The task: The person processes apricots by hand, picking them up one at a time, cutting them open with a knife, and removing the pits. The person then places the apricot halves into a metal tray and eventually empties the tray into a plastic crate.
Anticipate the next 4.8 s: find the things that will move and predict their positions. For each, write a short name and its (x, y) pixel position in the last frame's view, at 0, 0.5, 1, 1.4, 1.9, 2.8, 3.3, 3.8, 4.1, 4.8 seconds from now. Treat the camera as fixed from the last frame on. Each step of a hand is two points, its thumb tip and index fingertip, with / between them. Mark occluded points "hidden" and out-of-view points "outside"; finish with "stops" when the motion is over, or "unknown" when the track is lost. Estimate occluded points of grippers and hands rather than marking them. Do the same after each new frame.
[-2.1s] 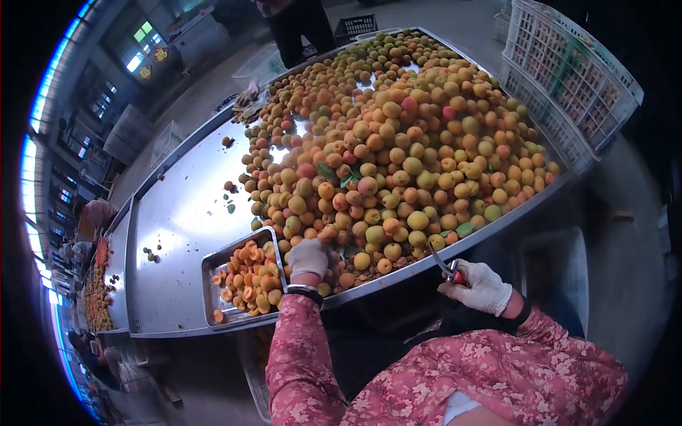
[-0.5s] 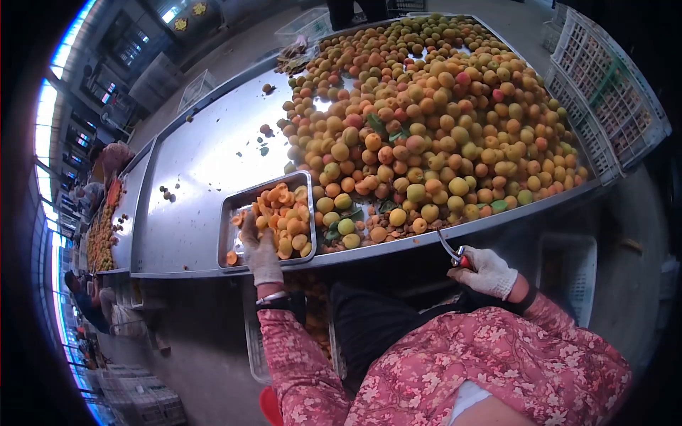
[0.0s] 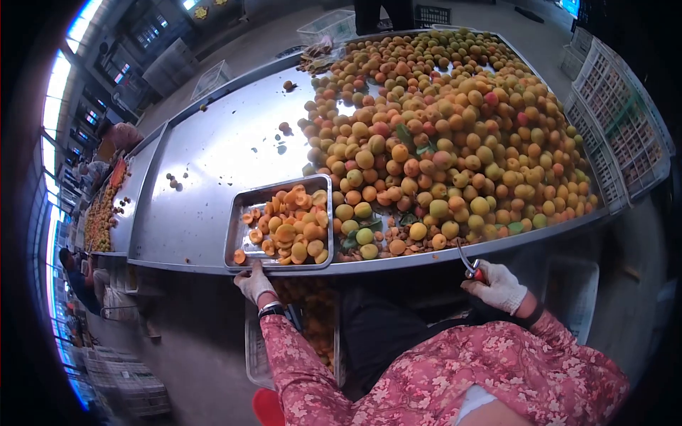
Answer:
red-handled curved knife: (471, 269) (370, 223) (328, 229) (337, 229) (285, 315) (320, 283) (376, 251) (492, 247) (483, 252) (471, 252)
rectangular metal tray: (280, 224) (281, 226) (280, 228) (273, 238) (244, 357) (222, 384) (199, 315) (252, 217) (258, 197) (256, 192)
batch of apricot halves: (292, 225) (291, 227) (294, 227) (293, 232) (255, 345) (297, 336) stops
left hand: (258, 260)/(248, 270) (241, 259)/(223, 262) (227, 246)/(223, 251) (223, 268)/(217, 261) (228, 406)/(218, 398) (221, 421)/(211, 414) (205, 383)/(194, 377) (244, 259)/(245, 261) (255, 242)/(256, 240) (359, 198)/(349, 192)
right hand: (465, 286)/(474, 279) (361, 246)/(365, 249) (321, 249)/(324, 244) (336, 256)/(333, 243) (304, 332)/(293, 324) (330, 303)/(325, 292) (372, 271)/(379, 261) (485, 264)/(482, 259) (480, 266)/(475, 257) (468, 266)/(468, 260)

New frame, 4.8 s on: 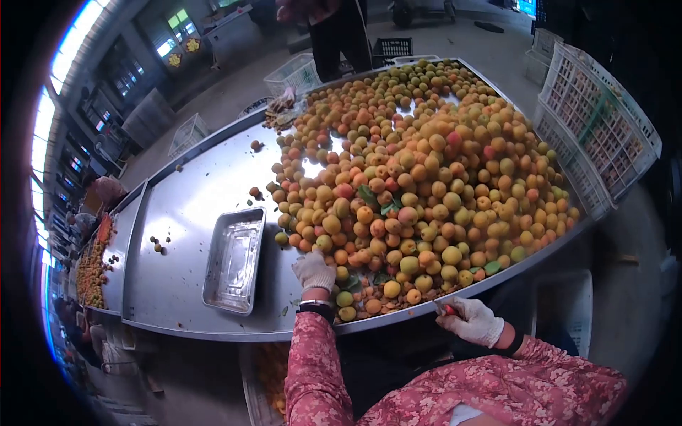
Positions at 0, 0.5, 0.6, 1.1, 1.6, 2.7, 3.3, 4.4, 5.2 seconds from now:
red-handled curved knife: (442, 308) (448, 301) (445, 303) (453, 317) (428, 323) (425, 341) (430, 343) (442, 340) (431, 340)
rectangular metal tray: (234, 260) (234, 260) (234, 260) (233, 264) (249, 272) (261, 279) stops
orange apricot: hidden (339, 265) (354, 283) (254, 294) (277, 292) (413, 338) (417, 347) (412, 343) (416, 336)
left hand: (330, 262)/(320, 257) (332, 265)/(334, 255) (338, 279)/(350, 270) (261, 289)/(246, 285) (285, 288)/(274, 286) (395, 343)/(408, 319) (410, 353)/(414, 333) (399, 352)/(410, 322) (415, 342)/(412, 314)
right hand: (441, 322)/(440, 316) (447, 312)/(443, 313) (444, 316)/(441, 316) (449, 331)/(448, 328) (426, 335)/(432, 328) (429, 356)/(424, 339) (432, 357)/(434, 348) (442, 356)/(438, 349) (430, 356)/(434, 345)

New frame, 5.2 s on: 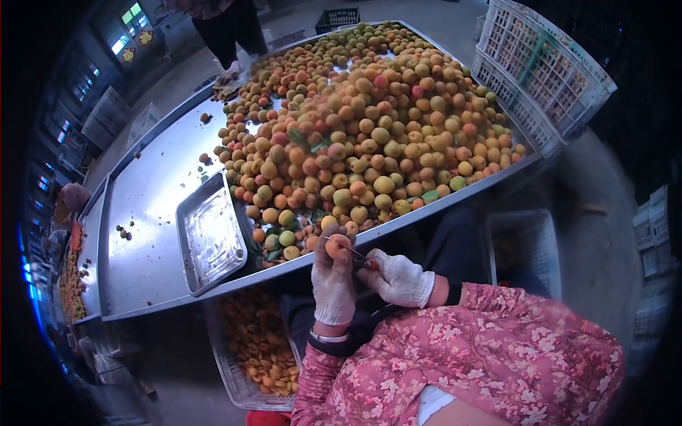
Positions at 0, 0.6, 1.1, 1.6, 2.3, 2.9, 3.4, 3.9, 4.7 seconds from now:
red-handled curved knife: (362, 259) (357, 255) (355, 254) (358, 251) (365, 258) (370, 251) (374, 258) (382, 248) (376, 231)
orange apricot: (338, 247) (333, 242) (331, 243) (332, 243) (345, 250) (350, 245) (355, 245) (364, 238) (356, 235)
left hand: (334, 249)/(334, 227) (308, 241)/(334, 224) (311, 243)/(333, 227) (310, 242)/(333, 228) (346, 248)/(349, 237) (361, 250)/(351, 231) (340, 246)/(365, 236) (364, 238)/(371, 232) (362, 249)/(356, 222)
right hand: (363, 275)/(367, 265) (358, 272)/(360, 253) (356, 270)/(360, 251) (357, 269)/(358, 248) (364, 270)/(366, 252) (369, 264)/(376, 247) (372, 274)/(376, 255) (382, 264)/(376, 256) (378, 246)/(364, 223)

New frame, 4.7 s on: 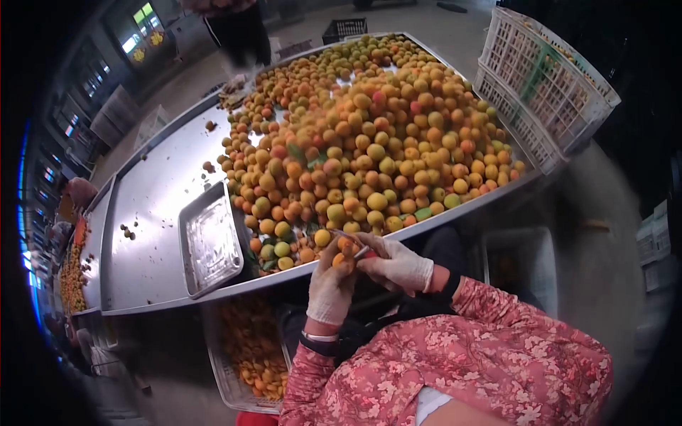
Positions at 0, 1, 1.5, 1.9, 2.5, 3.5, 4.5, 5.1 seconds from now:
red-handled curved knife: (361, 249) (365, 242) (358, 256) (359, 255) (365, 271) (356, 249) (358, 268) (351, 267)
orange apricot: (344, 251) (346, 261) (341, 273) (282, 268) (188, 228) stops
yellow apricot: (267, 226) (267, 226) (267, 226) (267, 226) (268, 223) (337, 254) (340, 273) (339, 277)
left hand: (347, 266)/(344, 239) (342, 268)/(340, 251) (329, 264)/(338, 257) (265, 258)/(267, 253) (270, 227)/(263, 217) (324, 257)/(335, 238) (338, 275)/(339, 257) (350, 280)/(339, 258)
right hand: (362, 264)/(351, 240) (355, 256)/(353, 258) (349, 269)/(346, 258) (352, 268)/(354, 270) (362, 285)/(365, 285) (348, 268)/(348, 238) (355, 281)/(357, 275) (356, 263)/(361, 292)

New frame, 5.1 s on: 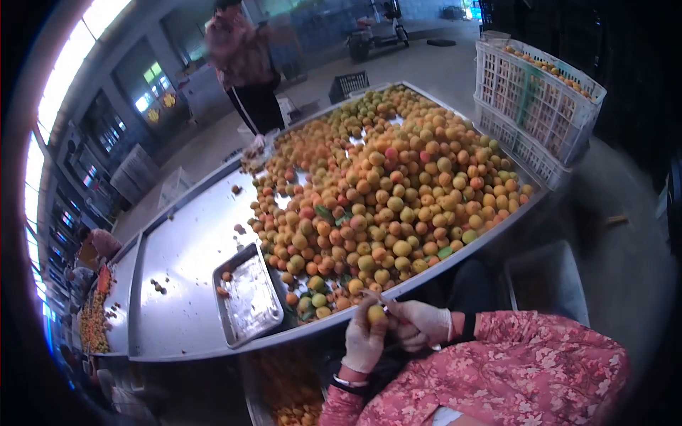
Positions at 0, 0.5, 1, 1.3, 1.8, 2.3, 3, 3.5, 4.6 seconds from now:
yellow apricot: (376, 315) (354, 309) (355, 309) (357, 306) (360, 301) (360, 301) (365, 302) (370, 305) (372, 314)
left hand: (385, 316)/(374, 300) (343, 317)/(350, 292) (347, 318)/(357, 292) (338, 309)/(367, 292) (339, 301)/(361, 288) (340, 299)/(367, 285) (347, 298)/(365, 284) (346, 302)/(378, 292) (380, 312)/(372, 298)
right hand: (390, 301)/(396, 326) (384, 324)/(384, 317) (382, 334)/(387, 326) (377, 330)/(380, 318) (379, 323)/(384, 311) (380, 323)/(383, 312) (378, 322)/(380, 313) (382, 324)/(382, 314) (385, 331)/(380, 328)

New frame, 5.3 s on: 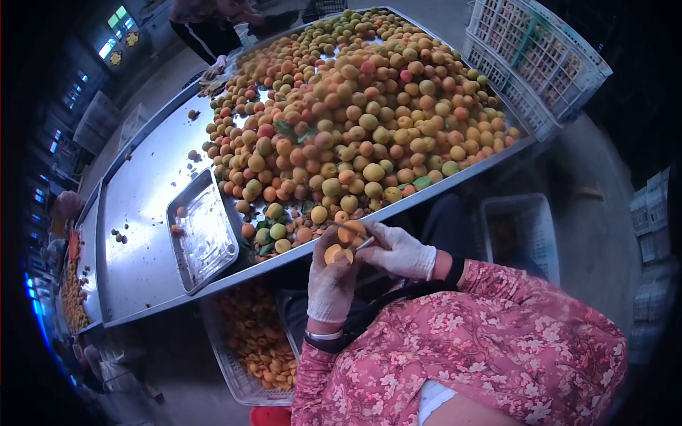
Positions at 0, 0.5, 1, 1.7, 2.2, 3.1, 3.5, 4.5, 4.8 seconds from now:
red-handled curved knife: (364, 242) (357, 256) (351, 194) (370, 207) (368, 185) (390, 203) (364, 223) (384, 216) (373, 213)
yellow apricot: (339, 255) (328, 253) (341, 263) (351, 267) (359, 263) (363, 260) (364, 260) (188, 216) (188, 216)
left hand: (349, 263)/(338, 229) (310, 249)/(317, 230) (356, 262)/(346, 246) (370, 262)/(360, 250) (377, 264)/(366, 253) (375, 257)/(370, 245) (371, 259)/(366, 247) (275, 194)/(266, 186) (275, 197)/(264, 189)
right hand: (361, 251)/(352, 214) (350, 273)/(341, 235) (328, 209)/(322, 193) (340, 226)/(335, 201) (346, 197)/(342, 192) (382, 180)/(381, 194) (361, 245)/(362, 230) (378, 229)/(382, 232) (371, 226)/(372, 228)

